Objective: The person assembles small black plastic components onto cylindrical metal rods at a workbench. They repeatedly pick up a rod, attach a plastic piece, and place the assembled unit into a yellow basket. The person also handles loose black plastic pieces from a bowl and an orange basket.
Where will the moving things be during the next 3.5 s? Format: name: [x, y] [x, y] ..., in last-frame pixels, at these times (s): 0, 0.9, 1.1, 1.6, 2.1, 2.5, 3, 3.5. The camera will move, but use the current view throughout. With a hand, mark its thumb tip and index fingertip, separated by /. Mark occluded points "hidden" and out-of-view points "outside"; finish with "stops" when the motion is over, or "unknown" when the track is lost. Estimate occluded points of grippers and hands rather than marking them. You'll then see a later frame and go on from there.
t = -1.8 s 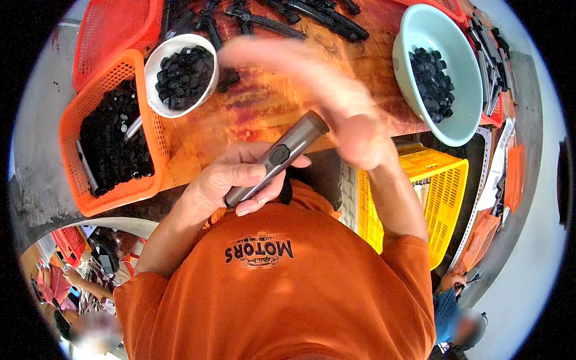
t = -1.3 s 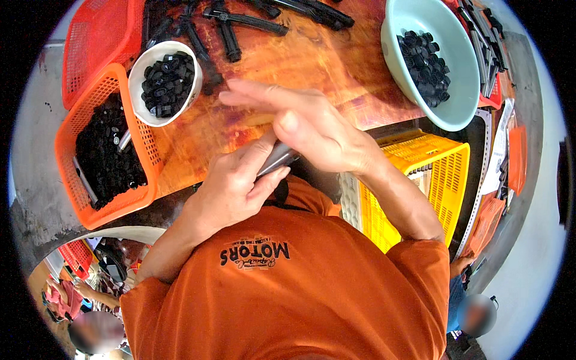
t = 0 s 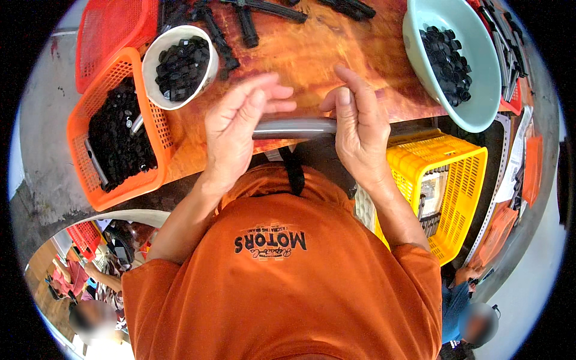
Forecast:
gray metal tube with black button: [293, 128] [307, 161] [309, 167] [299, 170] [332, 167] [304, 133] [298, 140] [312, 138]
left hand: [261, 90]/[276, 74] [280, 173]/[304, 166] [280, 174]/[307, 171] [282, 180]/[317, 156] [306, 188]/[334, 154] [299, 161]/[296, 126] [290, 162]/[282, 157] [303, 151]/[309, 156]
right hand: [337, 92]/[335, 68] [398, 209]/[297, 61] [371, 223]/[298, 79] [351, 272]/[261, 118] [379, 237]/[339, 61] [421, 62]/[342, 32] [288, 179]/[288, 125] [348, 159]/[357, 89]

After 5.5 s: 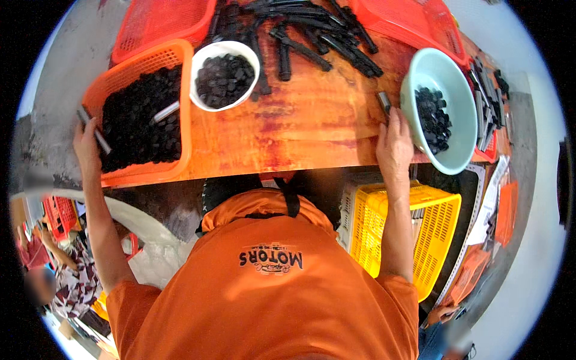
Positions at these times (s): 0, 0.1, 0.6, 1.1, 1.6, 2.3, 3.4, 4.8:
gray metal tube with black button: [386, 106] [386, 106] [391, 121] stops
gray metal tube: [94, 130] [90, 129] [244, 130] [268, 135] [293, 113] [286, 116] [277, 120] [285, 133]
long black plastic insert: [301, 49] [301, 49] [301, 49] [311, 56] [326, 126] [300, 124] [306, 131] [295, 140]
left hand: [92, 117]/[94, 120] [87, 114]/[91, 116] [231, 97]/[258, 109] [262, 106]/[280, 117] [310, 94]/[300, 96] [281, 86]/[289, 96] [267, 84]/[281, 95] [283, 106]/[286, 109]
right hand: [386, 125]/[395, 108] [386, 125]/[394, 109] [330, 98]/[334, 74] [320, 72]/[321, 59] [335, 143]/[324, 134] [309, 137]/[296, 136] [311, 142]/[295, 147] [303, 155]/[292, 165]

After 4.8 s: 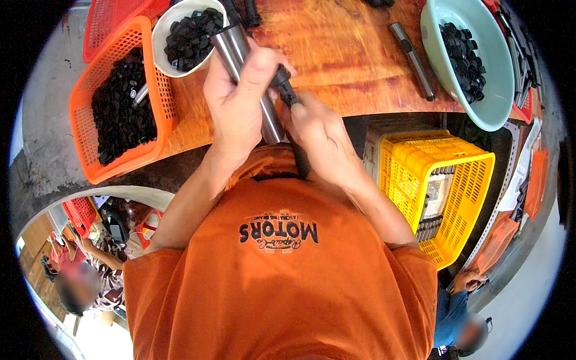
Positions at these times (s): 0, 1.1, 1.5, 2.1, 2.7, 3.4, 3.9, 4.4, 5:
gray metal tube: [251, 85] [241, 76] [259, 58] [239, 34] [264, 56] [259, 65] [258, 68] [275, 49] [272, 59]
long black plastic insert: [286, 90] [304, 119] [312, 133] [304, 87] hidden hidden hidden hidden [301, 106]
left hand: [251, 51]/[261, 53] [171, 42]/[225, 44] [197, 1]/[246, 11] [189, 1]/[227, 4] [188, 26]/[258, 33] [187, 37]/[260, 47] [189, 41]/[257, 49] [208, 17]/[264, 28] [240, 5]/[260, 26]
right hand: [297, 108]/[289, 120] [281, 130]/[277, 144] [395, 145]/[360, 63] [437, 145]/[412, 84] [298, 125]/[298, 116] [287, 124]/[304, 119] [279, 131]/[305, 119] [298, 108]/[304, 116] [325, 91]/[285, 131]

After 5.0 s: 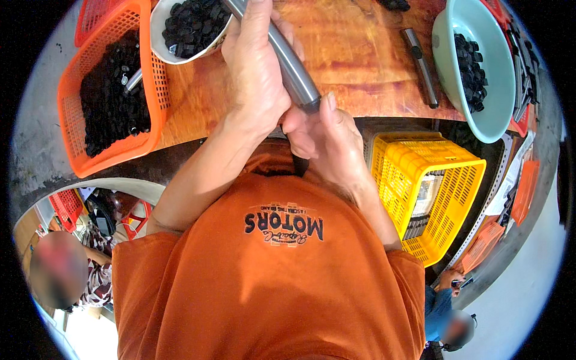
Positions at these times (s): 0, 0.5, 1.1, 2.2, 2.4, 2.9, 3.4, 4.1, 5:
gray metal tube: [284, 52] [288, 57] [290, 63] [278, 52] [289, 62] [291, 55] [284, 65] [268, 107] [252, 103]
long black plastic insert: [311, 106] [316, 108] [316, 114] [310, 109] [313, 98] [300, 119] [280, 136] [264, 167] [261, 163]
left hand: outside/[274, 16] outside/[273, 16] [265, 4]/[282, 21] [230, 7]/[274, 21] [253, 13]/[279, 28] [262, 0]/[308, 24] [261, 8]/[317, 27] [251, 60]/[284, 77] [227, 61]/[262, 71]
right hand: [336, 92]/[289, 129] [298, 115]/[318, 115] [295, 114]/[312, 114] [325, 142]/[354, 104] [380, 235]/[442, 162] [301, 147]/[332, 52] [502, 65]/[504, 57] outside [197, 21]/[195, 9]

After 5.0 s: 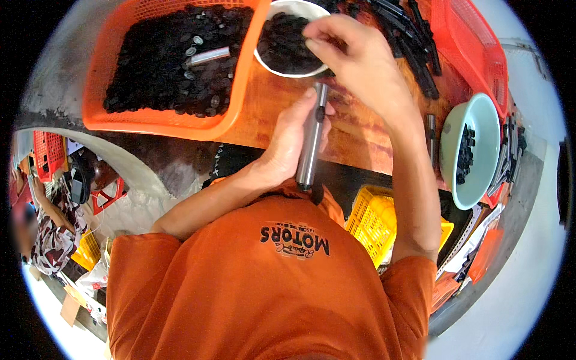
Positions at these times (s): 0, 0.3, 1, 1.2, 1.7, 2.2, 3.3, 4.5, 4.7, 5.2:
gray metal tube: [312, 135] [325, 134] [349, 144] [353, 146] [348, 140] [351, 134] [358, 146] [358, 144] [354, 148] [358, 155]
long black plastic insert: [303, 187] [316, 186] [337, 192] [342, 194] [341, 191] hidden hidden hidden hidden hidden
small black oval button: hidden [337, 117] [361, 136] [364, 137] [363, 141] hidden [367, 133] [366, 133] hidden hidden
left hand: [308, 91]/[329, 112] [323, 91]/[336, 107] [356, 107]/[361, 115] [356, 106]/[363, 116] [350, 95]/[360, 113] [363, 104]/[362, 114] [359, 106]/[376, 122] [370, 110]/[374, 118] [368, 112]/[370, 120] [374, 122]/[371, 126]
right hand: [312, 47]/[311, 34] [348, 118]/[348, 113] [362, 143]/[367, 133] [365, 145]/[371, 136] [364, 145]/[370, 137] [352, 155]/[356, 140] [365, 146]/[373, 130] [347, 157]/[373, 133] [345, 159]/[370, 134] [342, 172]/[376, 141]

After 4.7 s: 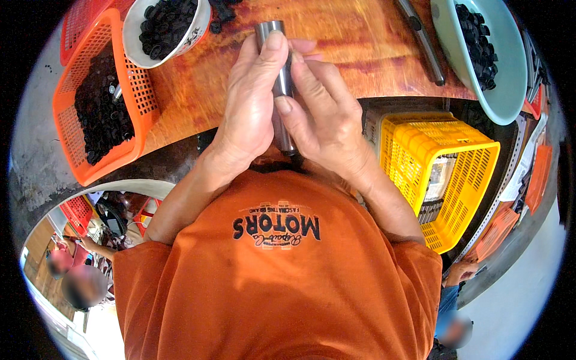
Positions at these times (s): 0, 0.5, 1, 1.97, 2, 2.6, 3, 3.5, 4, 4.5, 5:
gray metal tube: [282, 85] [289, 92] [335, 113] [332, 92] [332, 91] [326, 104] [325, 108] [343, 100] [302, 50] [294, 73] [314, 86]
small black oval button: hidden hidden hidden hidden hidden hidden hidden hidden hidden [307, 55] [323, 84]
left hand: [267, 34]/[294, 39] [282, 40]/[300, 46] [345, 72]/[332, 71] [343, 29]/outside [346, 29]/outside [353, 34]/[367, 3] [356, 38]/[367, 2] [378, 33]/outside [326, 35]/[318, 41] [322, 59]/[312, 48] [338, 98]/[332, 65]
right hand: [280, 104]/[293, 57] [276, 123]/[305, 62] [348, 115]/[332, 89] [328, 110]/[337, 121] [328, 110]/[337, 121] [324, 114]/[332, 122] [323, 114]/[330, 122] [344, 108]/[347, 116] [415, 56]/[415, 57] outside [441, 28]/[430, 10]

